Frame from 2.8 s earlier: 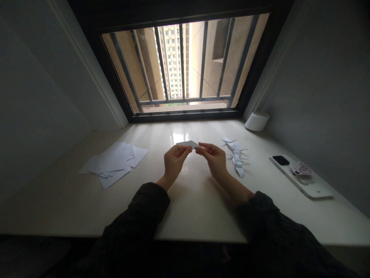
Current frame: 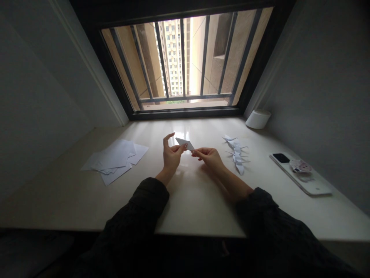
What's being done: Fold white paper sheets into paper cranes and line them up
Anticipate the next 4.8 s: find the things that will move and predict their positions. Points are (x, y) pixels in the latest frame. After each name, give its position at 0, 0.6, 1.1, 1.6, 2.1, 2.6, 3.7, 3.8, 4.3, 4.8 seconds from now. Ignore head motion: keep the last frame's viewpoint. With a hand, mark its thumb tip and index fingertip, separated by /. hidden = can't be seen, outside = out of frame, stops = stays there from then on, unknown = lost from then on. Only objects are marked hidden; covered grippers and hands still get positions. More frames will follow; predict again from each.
partly folded white paper crane: (186, 144) (193, 153) (195, 146) (194, 148) (193, 146) (194, 147) (198, 143) stops
left hand: (187, 145)/(175, 135) (193, 154)/(193, 140) (192, 147)/(189, 139) (190, 146)/(189, 140) (190, 148)/(190, 144) (192, 150)/(192, 147) (191, 148)/(189, 144) stops
right hand: (193, 151)/(192, 152) (196, 148)/(201, 147) (199, 146)/(202, 145) (193, 154)/(192, 144) (194, 154)/(194, 145) (196, 149)/(196, 147) (198, 148)/(199, 144) stops

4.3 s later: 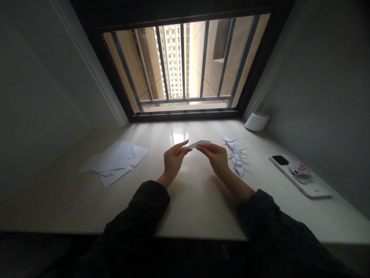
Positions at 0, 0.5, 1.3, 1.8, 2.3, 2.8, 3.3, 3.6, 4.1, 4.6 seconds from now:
partly folded white paper crane: (198, 144) (198, 143) (195, 144) (195, 145) (196, 144) (196, 144) (197, 147) (199, 146) (203, 149) (203, 148)
left hand: (191, 150)/(188, 142) (191, 149)/(190, 143) (191, 149)/(185, 139) (194, 150)/(194, 149) (190, 148)/(189, 147) (187, 146)/(188, 147) (194, 151)/(194, 151) (194, 152)/(194, 153) (196, 154)/(196, 156) (196, 155)/(196, 156)
right hand: (198, 149)/(199, 145) (198, 148)/(199, 145) (200, 148)/(202, 148) (198, 150)/(200, 148) (200, 148)/(202, 147) (200, 147)/(202, 147) (198, 150)/(203, 148) (199, 148)/(210, 146) (196, 152)/(196, 147) (198, 149)/(197, 148)

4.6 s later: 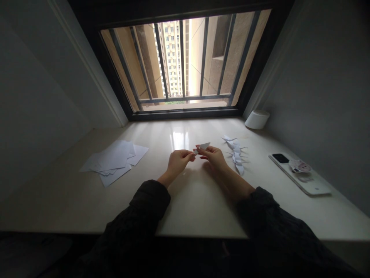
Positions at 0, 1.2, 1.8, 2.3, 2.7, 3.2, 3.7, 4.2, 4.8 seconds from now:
partly folded white paper crane: (202, 147) (198, 150) (198, 144) (195, 149) (191, 145) stops
left hand: (196, 153)/(196, 155) (194, 156)/(193, 158) (196, 154)/(195, 155) (194, 149)/(193, 149) stops
right hand: (197, 148)/(196, 147) (210, 138)/(207, 141) (199, 144)/(198, 147) (197, 147)/(193, 141) (197, 147)/(194, 145) (197, 150)/(192, 146) (198, 151)/(194, 148) stops

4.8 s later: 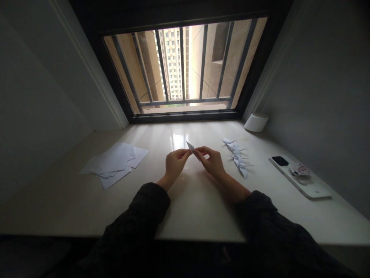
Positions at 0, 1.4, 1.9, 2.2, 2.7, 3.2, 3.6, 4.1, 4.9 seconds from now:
partly folded white paper crane: (191, 147) (198, 149) (195, 148) (195, 149) (192, 155) (194, 158) (195, 157) (193, 157) (189, 152)
left hand: (192, 152)/(192, 152) (192, 154)/(192, 152) (191, 152)/(189, 145) (193, 154)/(193, 149) (195, 157)/(193, 158) (197, 160)/(195, 162) (197, 160)/(196, 161) (196, 156)/(195, 160) (189, 148)/(190, 153)
right hand: (195, 152)/(194, 151) (195, 154)/(194, 153) (194, 154)/(193, 153) (195, 152)/(193, 150) (194, 154)/(191, 151) (193, 156)/(193, 159) (193, 155)/(193, 157) (193, 152)/(192, 155) (191, 161)/(192, 149)

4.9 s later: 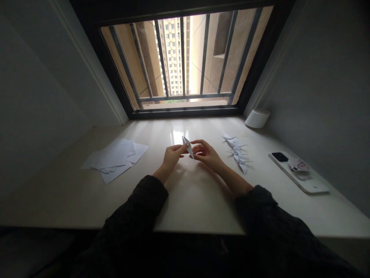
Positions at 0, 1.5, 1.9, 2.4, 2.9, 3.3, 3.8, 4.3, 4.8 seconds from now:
left hand: (189, 144)/(190, 148) (194, 148)/(195, 154) (193, 147)/(196, 153) (193, 147)/(196, 153) (192, 145)/(193, 146) stops
right hand: (191, 157)/(192, 144) (191, 154)/(192, 154) (193, 151)/(194, 154) (193, 152)/(195, 152) (195, 150)/(193, 149) (195, 149)/(196, 148) (193, 150)/(196, 149) (195, 147)/(195, 147) (192, 152)/(192, 154)

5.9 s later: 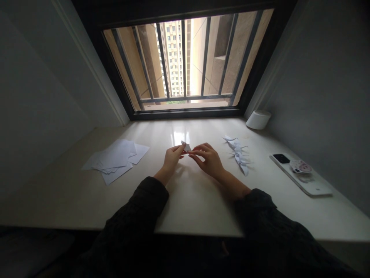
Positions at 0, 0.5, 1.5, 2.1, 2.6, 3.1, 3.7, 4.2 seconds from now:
left hand: (186, 143)/(189, 147) (191, 148)/(193, 151) stops
right hand: (192, 156)/(188, 153) (191, 158)/(189, 156) (191, 157)/(189, 155) (193, 152)/(192, 154) stops

